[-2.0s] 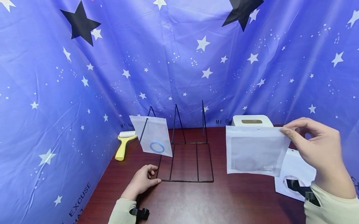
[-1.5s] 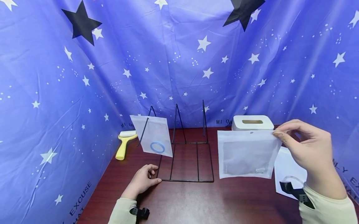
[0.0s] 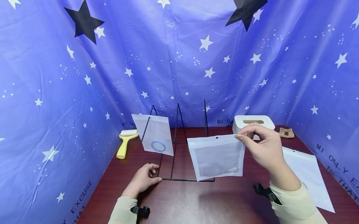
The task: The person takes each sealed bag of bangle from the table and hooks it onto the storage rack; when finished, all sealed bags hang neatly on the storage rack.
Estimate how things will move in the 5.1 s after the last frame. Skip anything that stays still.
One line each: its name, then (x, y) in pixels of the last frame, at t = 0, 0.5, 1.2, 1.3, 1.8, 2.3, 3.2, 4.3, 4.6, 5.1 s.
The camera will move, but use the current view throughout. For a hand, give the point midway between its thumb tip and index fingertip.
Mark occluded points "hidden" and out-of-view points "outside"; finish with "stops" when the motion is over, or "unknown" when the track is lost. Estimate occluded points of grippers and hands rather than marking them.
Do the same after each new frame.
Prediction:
translucent sealed bag with clear bangle: (217, 157) (209, 158) (201, 158) (199, 159) (194, 161) (188, 162) (181, 160) (179, 157) (179, 155) (178, 148)
left hand: (162, 174) (162, 174) (166, 172) (168, 173) (177, 180) (178, 179) (172, 175) (168, 174) (166, 171) (167, 165)
right hand: (242, 136) (233, 136) (223, 138) (222, 139) (215, 142) (209, 146) (206, 148) (203, 146) (202, 144) (201, 136)

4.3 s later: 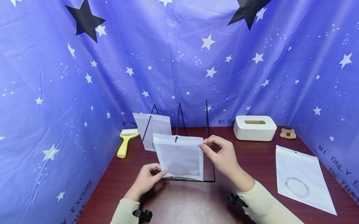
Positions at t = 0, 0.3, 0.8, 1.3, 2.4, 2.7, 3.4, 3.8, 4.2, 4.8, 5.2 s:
translucent sealed bag with clear bangle: (180, 157) (180, 155) (179, 148) (179, 142) (181, 132) stops
left hand: (168, 173) (167, 170) (167, 165) (166, 158) (168, 149) (168, 149) (168, 149) (167, 150) (166, 151) (161, 161) (160, 170)
right hand: (204, 147) (203, 144) (202, 136) (202, 129) (200, 118) (201, 118) (201, 119) (202, 120) (205, 121) (225, 128) (242, 139)

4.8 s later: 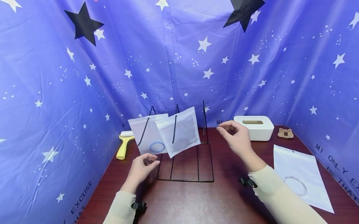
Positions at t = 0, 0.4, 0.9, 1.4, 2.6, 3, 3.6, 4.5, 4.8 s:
translucent sealed bag with pinkish-brown bangle: (301, 176) (301, 176) (301, 176) (301, 176) (301, 176) (301, 176) (301, 176) (296, 179) (292, 182)
left hand: (160, 162) (159, 171) (161, 176) stops
right hand: (222, 128) (239, 138) (255, 148) (270, 150) (299, 145) (305, 150) (305, 152) (297, 158) (299, 158)

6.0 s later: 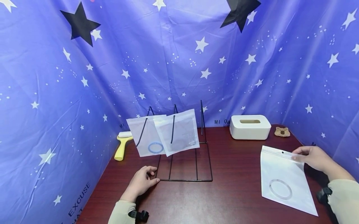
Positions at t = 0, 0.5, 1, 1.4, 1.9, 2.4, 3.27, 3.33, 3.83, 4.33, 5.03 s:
translucent sealed bag with pinkish-brown bangle: (286, 179) (284, 178) (283, 176) (281, 174) (279, 166) (274, 156) (262, 154) (260, 152) (250, 151) (240, 148) (228, 151)
right hand: (296, 157) (296, 155) (297, 152) (298, 147) (300, 142) (299, 142) (292, 135) (290, 134) (278, 129) (265, 128) (250, 130)

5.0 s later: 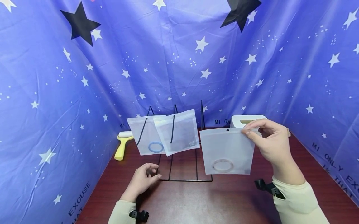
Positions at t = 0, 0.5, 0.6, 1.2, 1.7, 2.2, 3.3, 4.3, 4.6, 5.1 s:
translucent sealed bag with pinkish-brown bangle: (228, 151) (218, 152) (217, 153) (206, 155) (203, 157) (202, 154) (201, 139) (200, 130) stops
left hand: (162, 173) (177, 173) (180, 174) (193, 178) (189, 177) (189, 174) (187, 158) (187, 149) stops
right hand: (250, 131) (240, 132) (238, 133) (226, 137) (222, 137) (221, 134) (218, 119) (216, 110) stops

